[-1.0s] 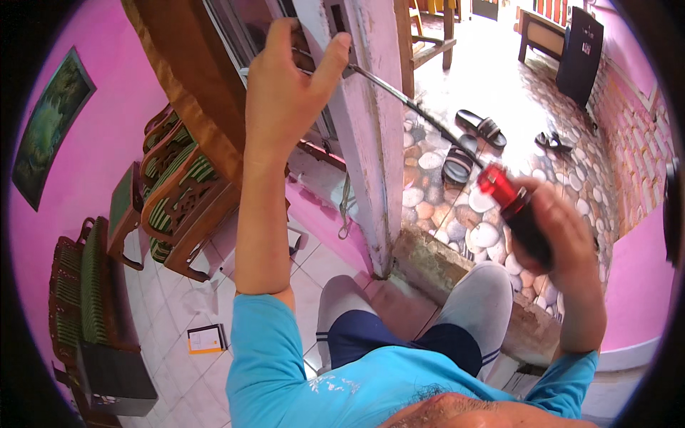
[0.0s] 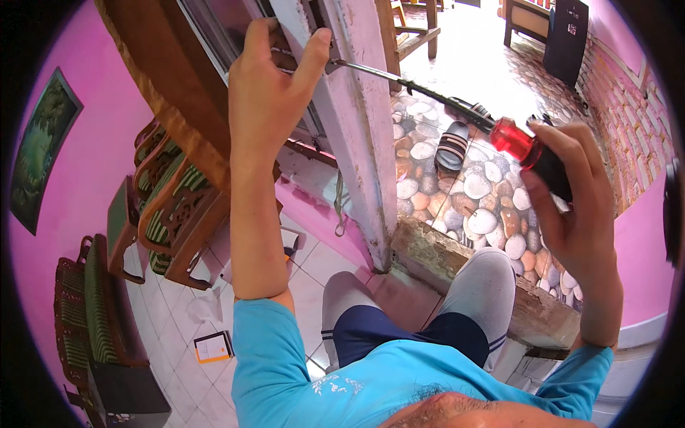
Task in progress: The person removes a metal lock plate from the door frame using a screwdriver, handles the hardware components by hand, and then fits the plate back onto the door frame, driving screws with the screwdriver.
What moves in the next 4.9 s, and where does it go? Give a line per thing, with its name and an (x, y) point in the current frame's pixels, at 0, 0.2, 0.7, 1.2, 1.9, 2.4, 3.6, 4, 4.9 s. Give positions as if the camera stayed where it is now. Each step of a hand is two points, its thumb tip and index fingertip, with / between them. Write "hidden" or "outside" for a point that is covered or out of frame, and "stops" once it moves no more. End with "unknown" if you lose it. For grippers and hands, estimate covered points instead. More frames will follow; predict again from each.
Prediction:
left hand: (329, 36)/(298, 34) (329, 35)/(298, 34) (331, 35)/(294, 33) (332, 33)/(298, 32) (327, 36)/(293, 36) (328, 35)/(293, 36) (335, 27)/(297, 23) (321, 43)/(307, 9) (329, 30)/(296, 26)
right hand: (531, 162)/(535, 132) (544, 140)/(533, 126) (533, 163)/(532, 135) (541, 167)/(543, 135) (527, 175)/(524, 150) (529, 170)/(525, 143) (542, 163)/(528, 133) (539, 119)/(528, 134) (519, 161)/(521, 118)

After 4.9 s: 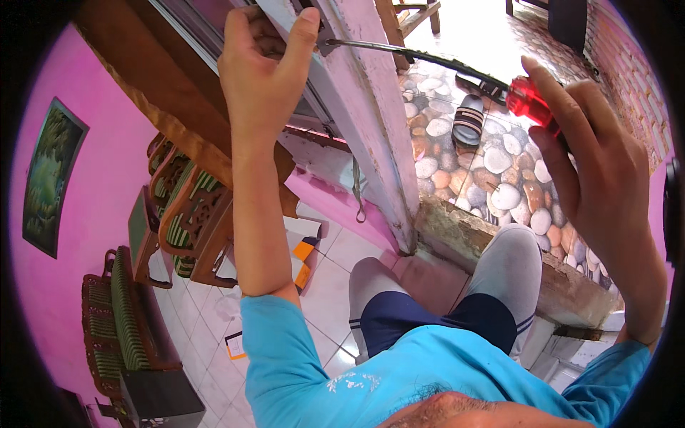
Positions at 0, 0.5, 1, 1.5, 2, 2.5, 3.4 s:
screwdriver with red and black handle: (508, 91) (503, 86) (496, 90) (495, 84) (485, 93) (495, 93) (500, 240)
left hand: (317, 11)/(283, 14) (313, 16)/(280, 18) (308, 16)/(274, 17) (306, 16)/(270, 21) (313, 16)/(277, 21) (320, 15)/(285, 18) (327, 46)/(280, 30)
right hand: (541, 131)/(537, 84) (540, 121)/(531, 70) (529, 136)/(522, 84) (524, 124)/(517, 69) (523, 114)/(503, 77) (528, 123)/(500, 93) (509, 258)/(508, 235)

